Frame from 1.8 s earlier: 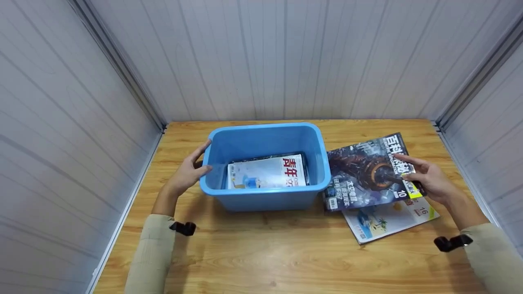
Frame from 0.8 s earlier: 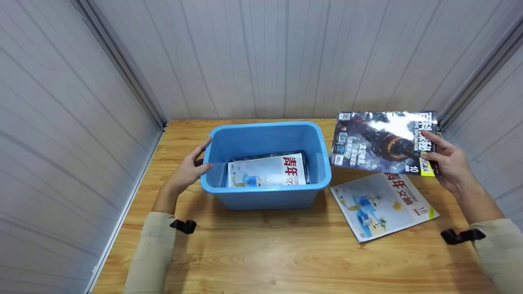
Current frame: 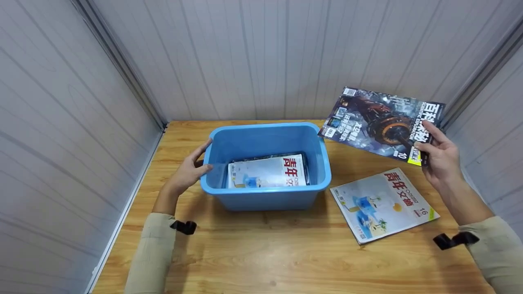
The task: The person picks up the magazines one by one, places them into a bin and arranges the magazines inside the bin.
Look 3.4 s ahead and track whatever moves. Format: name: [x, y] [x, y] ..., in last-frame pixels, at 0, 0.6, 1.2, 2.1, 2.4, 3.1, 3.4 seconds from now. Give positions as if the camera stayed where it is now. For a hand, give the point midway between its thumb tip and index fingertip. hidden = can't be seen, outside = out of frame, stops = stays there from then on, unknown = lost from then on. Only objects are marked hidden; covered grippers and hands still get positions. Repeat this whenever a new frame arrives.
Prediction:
left hand: [209, 151] [235, 134] [259, 126] [288, 118] [297, 117] [313, 102] [322, 97]

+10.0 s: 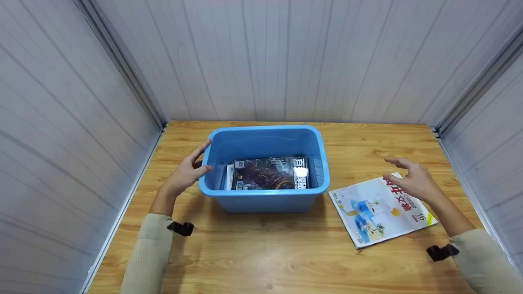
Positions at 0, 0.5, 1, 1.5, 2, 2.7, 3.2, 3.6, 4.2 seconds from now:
right hand: [380, 166] [387, 167] [388, 178] [390, 188] [389, 191] [389, 190] [390, 190] [389, 191] [396, 187]

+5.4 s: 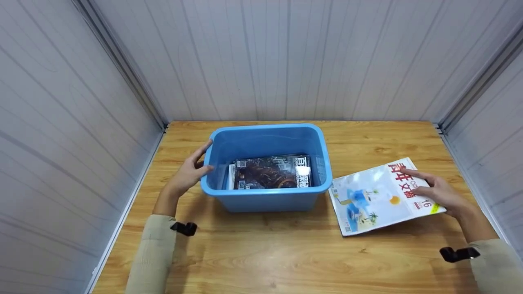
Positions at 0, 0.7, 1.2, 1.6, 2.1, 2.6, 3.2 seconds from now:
white magazine with red title: [383, 197] [385, 190] [394, 174] [399, 159] [398, 146] [388, 145] [373, 145]
right hand: [402, 176] [404, 172] [421, 157] [431, 145] [434, 136] [423, 134] [407, 134]

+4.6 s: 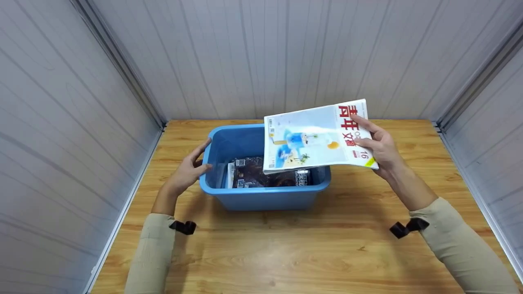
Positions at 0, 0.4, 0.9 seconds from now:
left hand: [209, 150] [218, 147] [227, 139]

